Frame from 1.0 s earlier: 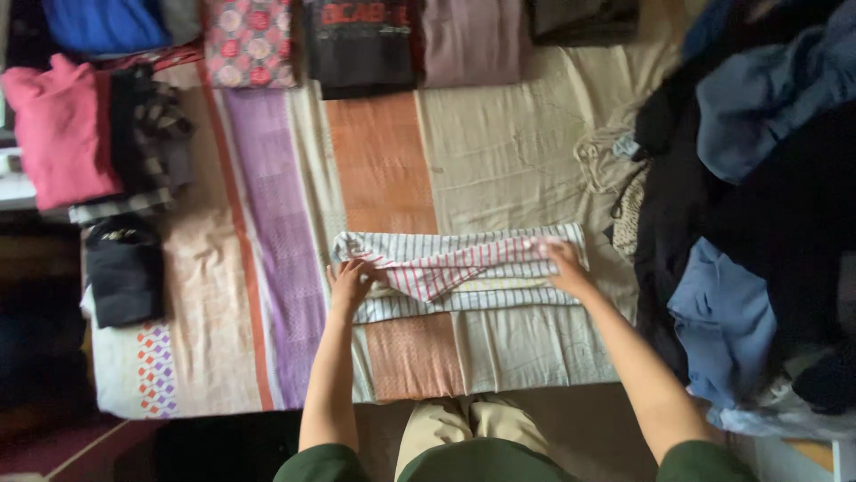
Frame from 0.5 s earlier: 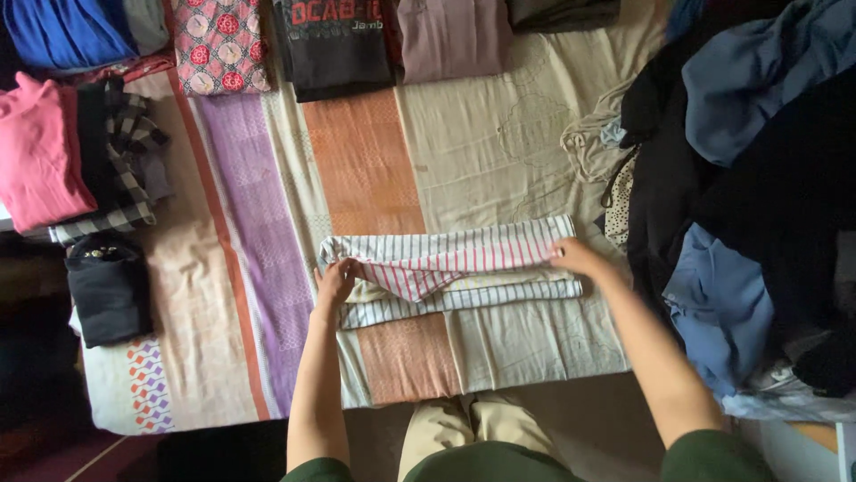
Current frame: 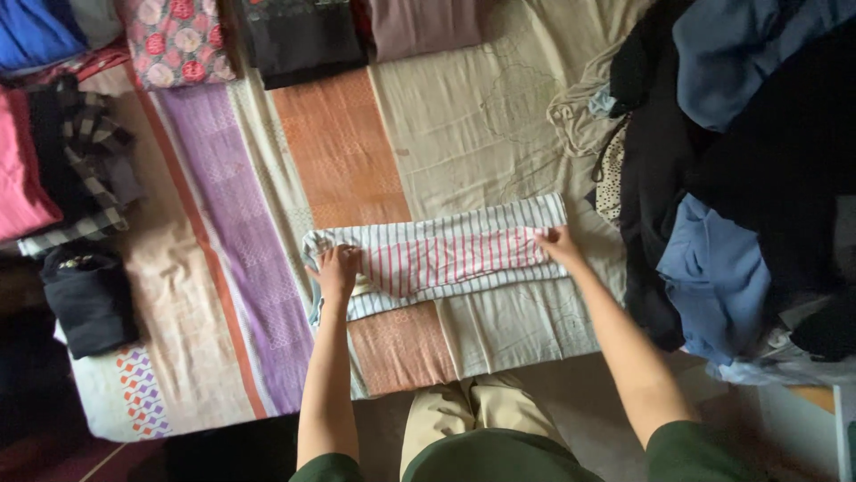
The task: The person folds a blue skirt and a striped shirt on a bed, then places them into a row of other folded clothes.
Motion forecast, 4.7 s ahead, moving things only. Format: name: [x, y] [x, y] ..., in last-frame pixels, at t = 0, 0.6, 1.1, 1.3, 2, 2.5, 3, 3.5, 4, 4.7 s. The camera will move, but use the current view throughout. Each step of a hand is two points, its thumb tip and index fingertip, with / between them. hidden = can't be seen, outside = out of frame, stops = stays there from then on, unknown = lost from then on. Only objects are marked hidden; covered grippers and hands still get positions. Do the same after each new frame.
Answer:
white striped shirt: [439, 260] [439, 260] [442, 264] [436, 267] [411, 272] [380, 277] [369, 273] [370, 269] [365, 261] [309, 316]
left hand: [357, 252]/[348, 247] [367, 254]/[358, 244] [461, 265]/[448, 239] [394, 263]/[359, 242] [452, 258]/[430, 235] [362, 277]/[356, 268] [327, 295]/[301, 277] [366, 261]/[343, 237] [360, 253]/[338, 229] [280, 309]/[335, 281]
right hand: [537, 233]/[545, 232] [541, 232]/[546, 218] [505, 245]/[518, 220] [517, 244]/[540, 217] [513, 257]/[516, 257] [427, 272]/[425, 248] [405, 262]/[407, 236] [397, 257]/[397, 230] [394, 249]/[393, 222] [334, 358]/[320, 324]

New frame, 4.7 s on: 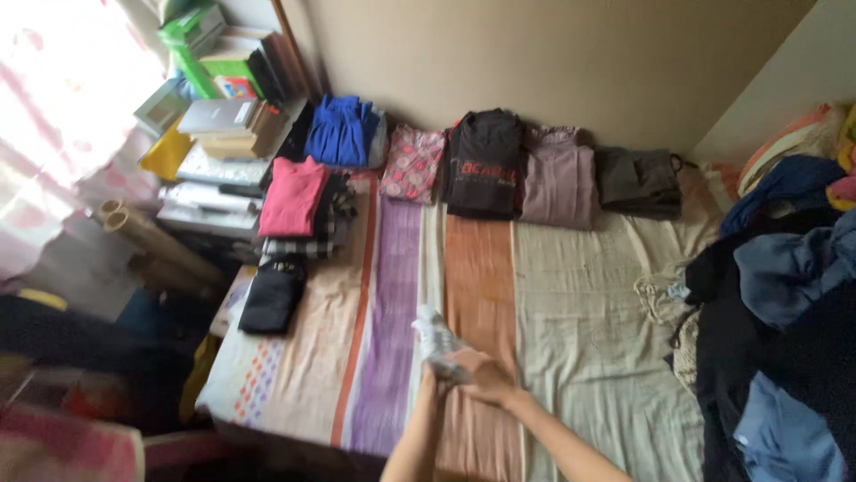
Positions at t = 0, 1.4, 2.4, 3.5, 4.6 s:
white striped shirt: [441, 347] [400, 352] [415, 269] [402, 168] [402, 168]
left hand: [419, 338]/[461, 335] [359, 374]/[362, 345] [388, 268]/[391, 262] [389, 296]/[379, 276] [353, 352]/[350, 331]
right hand: [453, 384]/[449, 353] [422, 339]/[428, 330] [434, 260]/[433, 255] [432, 325]/[434, 318] [427, 371]/[429, 360]

